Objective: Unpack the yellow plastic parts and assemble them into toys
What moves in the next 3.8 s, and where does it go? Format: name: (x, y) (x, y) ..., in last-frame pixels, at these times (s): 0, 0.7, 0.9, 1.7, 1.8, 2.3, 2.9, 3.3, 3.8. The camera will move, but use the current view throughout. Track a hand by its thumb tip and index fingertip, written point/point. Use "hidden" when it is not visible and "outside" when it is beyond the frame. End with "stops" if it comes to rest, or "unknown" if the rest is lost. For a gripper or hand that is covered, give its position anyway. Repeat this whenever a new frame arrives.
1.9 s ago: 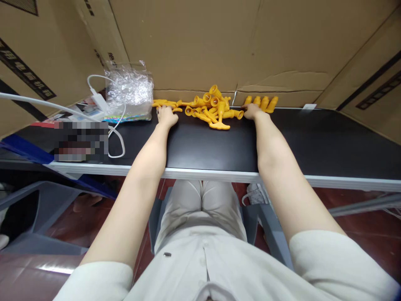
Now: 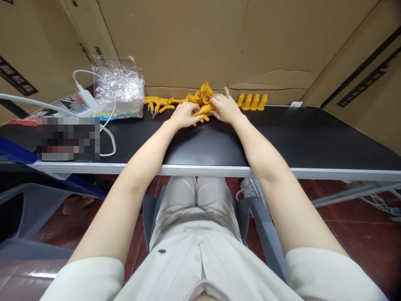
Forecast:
yellow T-shaped corkscrew handle: (197, 113) (188, 97) (187, 98) (188, 99) (188, 99) (187, 102) (189, 99) (191, 104) (194, 113)
yellow flared corkscrew sleeve: (210, 107) (208, 96) (208, 97) (206, 98) (206, 98) (206, 99) (207, 98) (207, 98) (208, 102)
left hand: (200, 117)/(199, 113) (190, 100)/(191, 89) (192, 100)/(191, 90) (190, 104)/(190, 95) (190, 104)/(189, 95) (189, 109)/(188, 101) (193, 105)/(192, 96) (193, 111)/(193, 106) (197, 116)/(194, 115)
right hand: (209, 110)/(203, 101) (207, 101)/(203, 91) (207, 100)/(203, 92) (203, 99)/(202, 96) (203, 99)/(202, 95) (201, 100)/(200, 97) (203, 97)/(201, 95) (209, 92)/(201, 93) (208, 97)/(201, 95)

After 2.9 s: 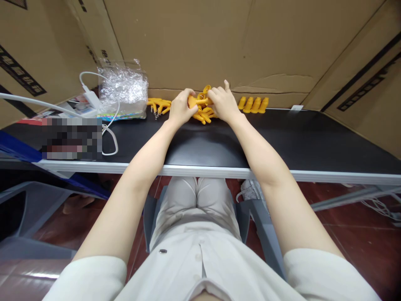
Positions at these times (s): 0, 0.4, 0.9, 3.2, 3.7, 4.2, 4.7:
yellow T-shaped corkscrew handle: (192, 101) (194, 106) (196, 115) hidden (165, 105) stops
yellow flared corkscrew sleeve: (209, 100) (209, 101) (211, 104) (241, 105) stops
left hand: (195, 107)/(195, 98) (195, 113)/(195, 108) (199, 118)/(197, 117) unknown
right hand: (205, 100)/(203, 98) (211, 95)/(204, 96) (210, 100)/(204, 98) (236, 115)/(236, 112) (235, 115)/(233, 109) (228, 108)/(228, 113) (232, 112)/(233, 108)

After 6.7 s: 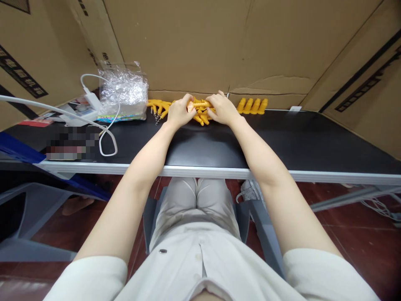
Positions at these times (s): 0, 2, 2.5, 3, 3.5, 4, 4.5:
yellow T-shaped corkscrew handle: (191, 105) (157, 102) (159, 101) (162, 100) (158, 103) stops
yellow flared corkscrew sleeve: (209, 105) (243, 110) stops
left hand: (191, 110)/(194, 102) (166, 106)/(166, 98) unknown
right hand: (206, 109)/(202, 102) (241, 118)/(243, 119) (242, 117)/(243, 115) unknown

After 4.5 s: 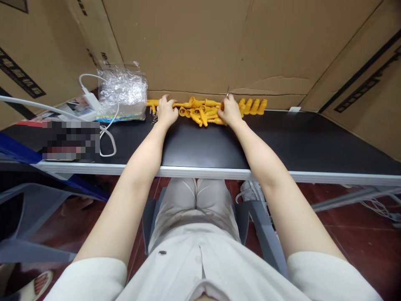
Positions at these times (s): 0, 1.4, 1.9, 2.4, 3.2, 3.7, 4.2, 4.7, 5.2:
yellow T-shaped corkscrew handle: (222, 106) (189, 101) (190, 108) (189, 105) (192, 114) (190, 118) (190, 107) (160, 96) (161, 96)
yellow flared corkscrew sleeve: (211, 104) (206, 103) (207, 102) (206, 104) (207, 105) (206, 104) (242, 91) (249, 111) (248, 110)
left hand: (175, 111)/(178, 104) (190, 108)/(193, 98) (191, 112)/(192, 107) (191, 111)/(192, 103) (195, 118)/(193, 117) (196, 117)/(195, 120) (193, 111)/(191, 110) (170, 106)/(166, 93) (167, 113)/(165, 99)
right hand: (219, 108)/(219, 103) (204, 105)/(204, 103) (209, 100)/(204, 103) (204, 105)/(201, 104) (208, 101)/(202, 106) (204, 103)/(198, 103) (237, 92)/(240, 89) (247, 114)/(254, 110) (247, 113)/(251, 110)

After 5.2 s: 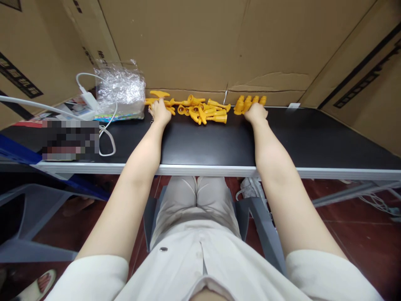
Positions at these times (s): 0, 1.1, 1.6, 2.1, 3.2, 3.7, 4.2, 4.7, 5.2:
yellow T-shaped corkscrew handle: (227, 108) (225, 104) hidden hidden (206, 109) (193, 104) (188, 103) (188, 106) (189, 107)
yellow flared corkscrew sleeve: (213, 103) (213, 102) hidden hidden (206, 84) (214, 90) (210, 102) (209, 105) (210, 106)
left hand: (165, 112)/(163, 98) (165, 116)/(164, 101) (167, 114)/(166, 104) (169, 114)/(165, 102) (205, 105)/(203, 109) (197, 109)/(196, 101) (189, 113)/(192, 100) (190, 113)/(191, 102) (191, 114)/(192, 105)
right hand: (246, 110)/(250, 107) (222, 103)/(222, 100) unknown

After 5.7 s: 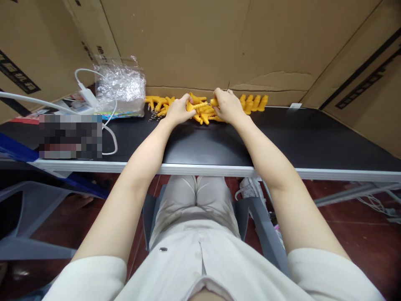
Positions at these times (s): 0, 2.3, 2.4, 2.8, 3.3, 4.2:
yellow T-shaped corkscrew handle: (190, 106) (163, 100) stops
yellow flared corkscrew sleeve: (215, 102) (257, 108) stops
left hand: (191, 113)/(193, 104) (169, 114)/(163, 101) (169, 114)/(163, 101) (170, 112)/(164, 101) (165, 111)/(166, 102) (169, 111)/(163, 100)
right hand: (213, 104)/(210, 99) (248, 119)/(251, 113) (248, 119)/(251, 113) unknown

